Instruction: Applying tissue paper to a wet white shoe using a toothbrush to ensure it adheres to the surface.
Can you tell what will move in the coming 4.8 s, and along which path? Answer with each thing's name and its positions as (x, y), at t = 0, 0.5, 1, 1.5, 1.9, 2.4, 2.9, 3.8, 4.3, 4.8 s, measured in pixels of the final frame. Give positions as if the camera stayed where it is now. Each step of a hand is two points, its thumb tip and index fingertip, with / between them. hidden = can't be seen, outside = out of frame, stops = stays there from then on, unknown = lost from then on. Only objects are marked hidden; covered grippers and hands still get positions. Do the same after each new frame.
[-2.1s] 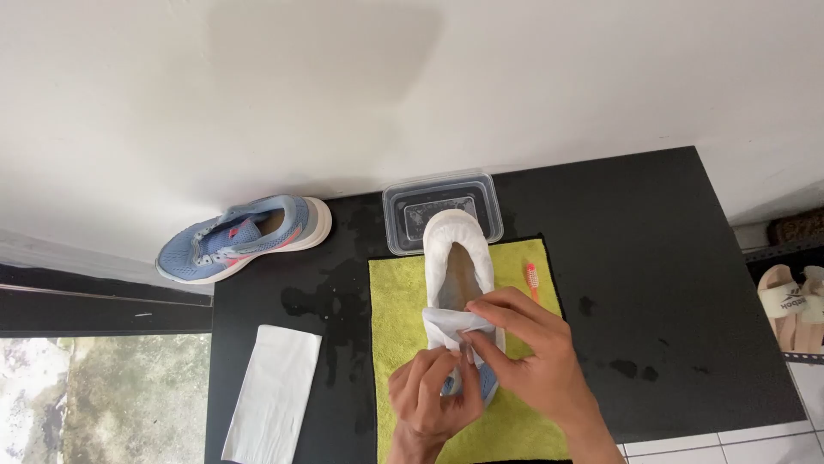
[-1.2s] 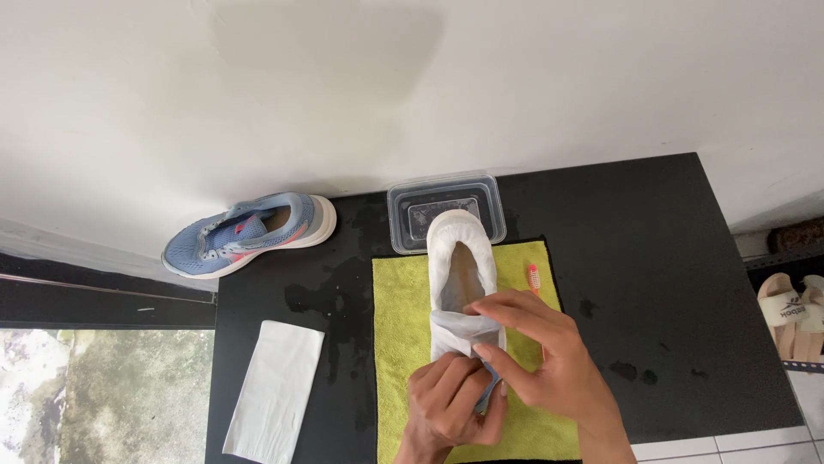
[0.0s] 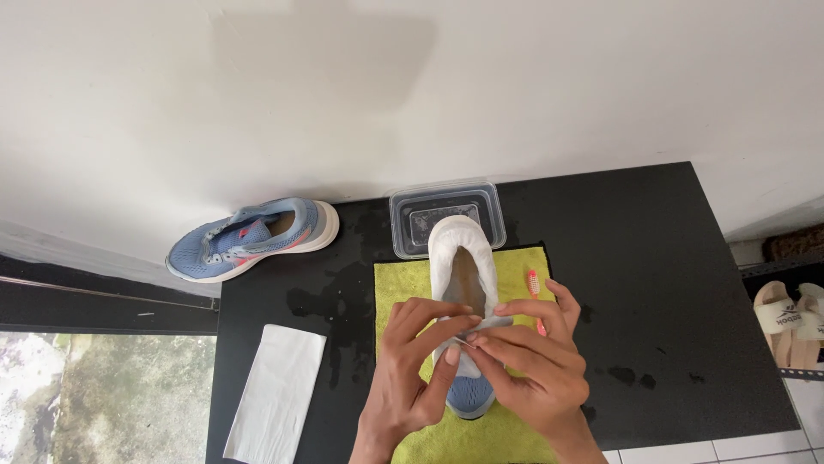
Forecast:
left hand: (460, 345)/(481, 324) (482, 349)/(467, 300) (482, 344)/(467, 296) (488, 351)/(473, 300) (482, 339)/(472, 298) (480, 341)/(472, 302) (493, 368)/(424, 309) (442, 375)/(416, 347) (448, 378)/(429, 350) (445, 379)/(436, 352)
right hand: (466, 342)/(472, 348) (475, 336)/(484, 338) (484, 346)/(488, 314) (491, 348)/(484, 321) (462, 339)/(476, 319) (466, 342)/(472, 309) (503, 329)/(517, 288) (474, 383)/(483, 367) (481, 381)/(494, 363) (471, 386)/(480, 389)

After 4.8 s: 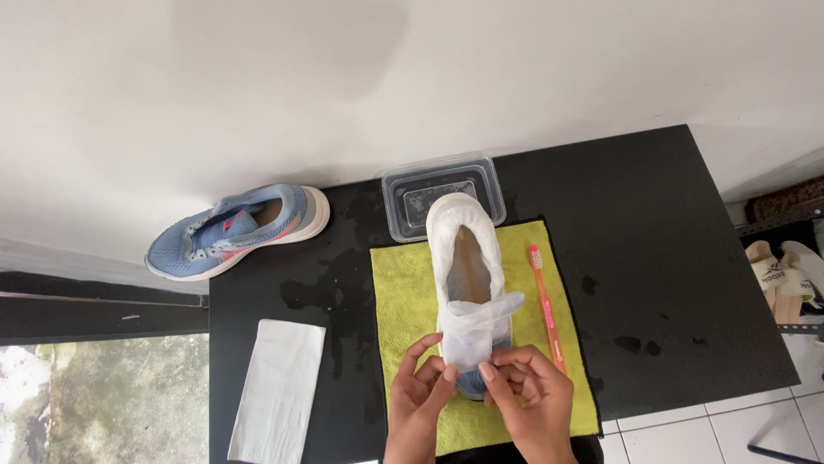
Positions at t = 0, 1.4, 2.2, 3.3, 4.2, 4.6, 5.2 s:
damp piece of tissue paper: (474, 330) (480, 329) (479, 324) (476, 312) (481, 323) stops
left hand: (453, 363)/(441, 336) (457, 343)/(446, 327) (478, 328)/(468, 310) (469, 309)/(454, 297) (479, 330)/(468, 312) (482, 340)/(464, 312) (496, 330)/(486, 316)
right hand: (481, 368)/(490, 370) (487, 358)/(488, 359) (480, 352)/(490, 346) (535, 326)/(532, 330) (503, 363)/(483, 338) (517, 355)/(506, 336) (561, 341)/(550, 323)

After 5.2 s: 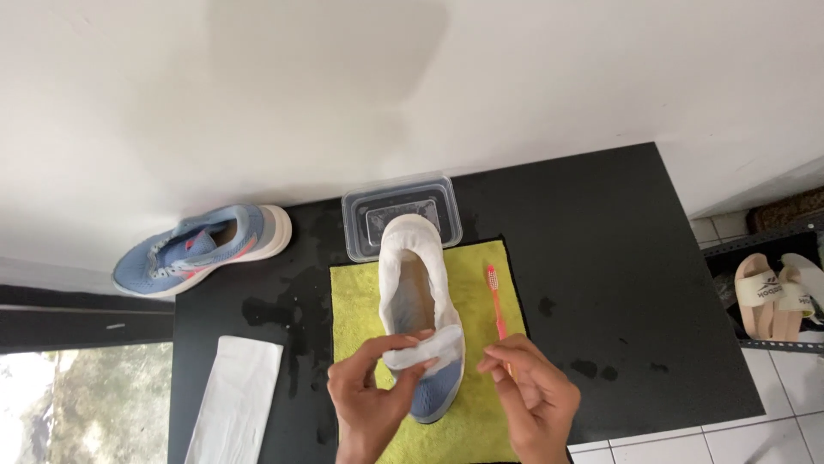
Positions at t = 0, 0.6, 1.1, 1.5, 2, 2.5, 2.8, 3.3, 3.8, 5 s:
pink and orange toothbrush: (498, 313) (498, 313) (500, 327) (523, 302) (462, 342) (469, 352) (476, 349) (451, 379) (522, 437) (456, 375)
damp piece of tissue paper: (427, 351) (421, 346) (416, 349) (416, 349) (419, 339) (415, 334) (416, 333) (413, 336) (420, 347) (434, 408)
left hand: (430, 358)/(418, 344) (416, 354)/(386, 320) (360, 345)/(360, 326) (367, 367)/(380, 345) (401, 338)/(381, 332) (400, 331)/(381, 326) (401, 331)/(380, 327) (385, 330)/(379, 321) (396, 363)/(393, 343) (418, 449)/(407, 430)
right hand: (497, 370)/(483, 352) (495, 352)/(511, 327) (493, 355)/(517, 329) (531, 341)/(526, 321) (491, 341)/(483, 340) (499, 337)/(492, 340) (506, 333)/(502, 338) (482, 369)/(474, 373) (566, 418)/(554, 419) (488, 377)/(467, 361)

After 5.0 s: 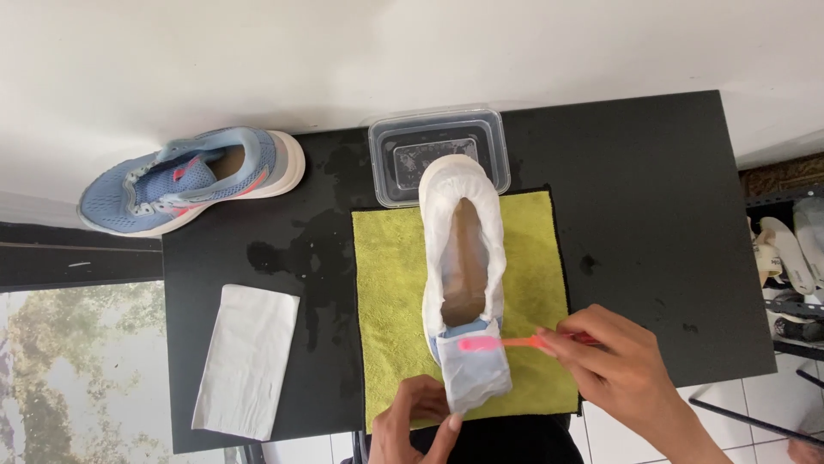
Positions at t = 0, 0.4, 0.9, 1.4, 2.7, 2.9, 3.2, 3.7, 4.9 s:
pink and orange toothbrush: (512, 342) (507, 326) (484, 328) (484, 328) (510, 303) (534, 321) (519, 316) (526, 304) (508, 405)
left hand: (460, 412)/(443, 390) (444, 370)/(433, 362) (450, 342)/(441, 335) (450, 339)/(443, 332) (448, 325)/(439, 309) (427, 347)/(427, 341) (443, 347)/(440, 346) (434, 344)/(425, 327) (453, 410)/(462, 379)
right hand: (545, 344)/(531, 329) (534, 345)/(527, 320) (491, 336)/(489, 323) (483, 342)/(486, 324) (491, 321)/(496, 311) (506, 328)/(515, 315) (491, 336)/(499, 320) (511, 329)/(514, 319) (540, 427)/(533, 405)

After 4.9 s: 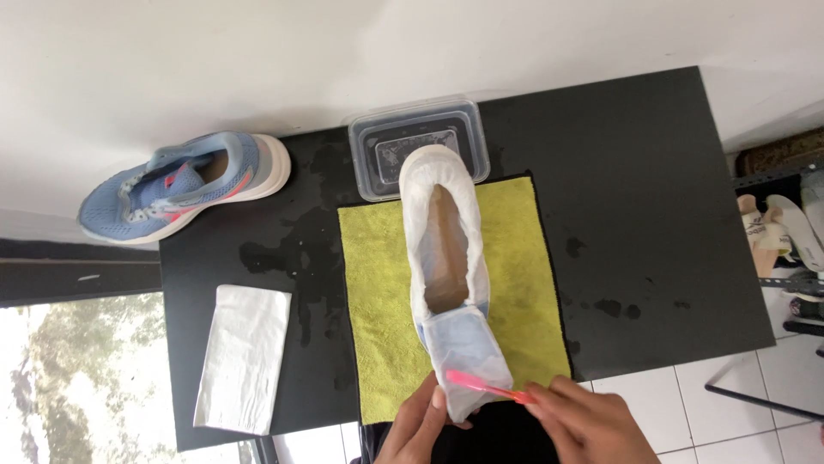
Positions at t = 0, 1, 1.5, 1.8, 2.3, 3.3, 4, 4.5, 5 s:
pink and orange toothbrush: (498, 392) (552, 419) (521, 411) (564, 402) (535, 364) (553, 372) (552, 404) (526, 368) (508, 373)
left hand: (442, 399)/(453, 369) (445, 370)/(477, 348) (439, 366)/(488, 349) (438, 372)/(488, 354) (435, 371)/(463, 356) (439, 364)/(488, 355) (441, 360)/(496, 345) (448, 358)/(494, 348) (443, 355)/(504, 344)
right hand: (530, 412)/(523, 391) (538, 447)/(565, 403) (548, 406)/(554, 381) (594, 347)/(620, 392) (547, 319)/(577, 349) (562, 289)/(566, 344) (549, 326)/(568, 368) (568, 315)/(595, 358) (554, 321)/(576, 367)

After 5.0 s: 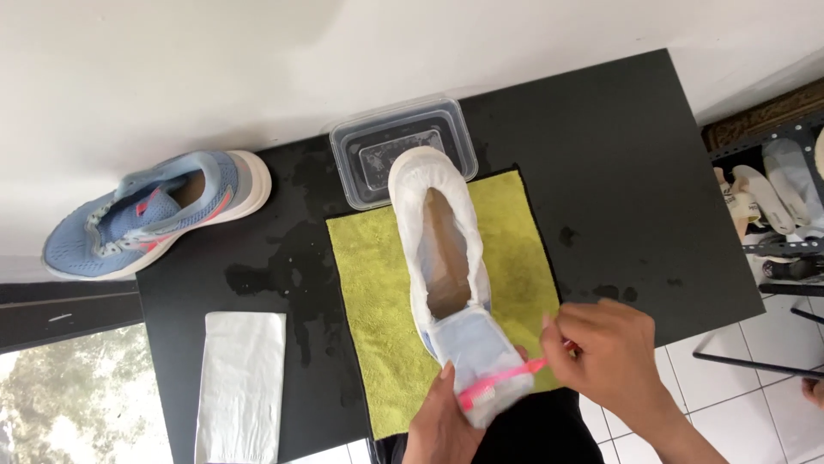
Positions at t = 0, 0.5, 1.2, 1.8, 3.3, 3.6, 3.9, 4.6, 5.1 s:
pink and orange toothbrush: (515, 371) (535, 379) (500, 335) (509, 322) (502, 365) (534, 370) (519, 345) (523, 355) (516, 369)
damp piece of tissue paper: (480, 365) (479, 368) (477, 366) (480, 366) (474, 362) (469, 355) (462, 352) (468, 371) (476, 363)
left hand: (448, 360)/(506, 342) (450, 364)/(492, 339) (438, 356)/(490, 337) (446, 359)/(494, 338) (431, 354)/(460, 336) (434, 346)/(494, 347) (438, 350)/(454, 330) (429, 363)/(470, 352) (500, 390)/(489, 350)
right hand: (556, 314)/(582, 357) (542, 319)/(587, 351) (531, 285)/(558, 328) (537, 274)/(573, 314) (542, 343)/(525, 337) (539, 355)/(531, 347) (545, 287)/(571, 321) (555, 358)/(597, 367) (552, 359)/(535, 361)

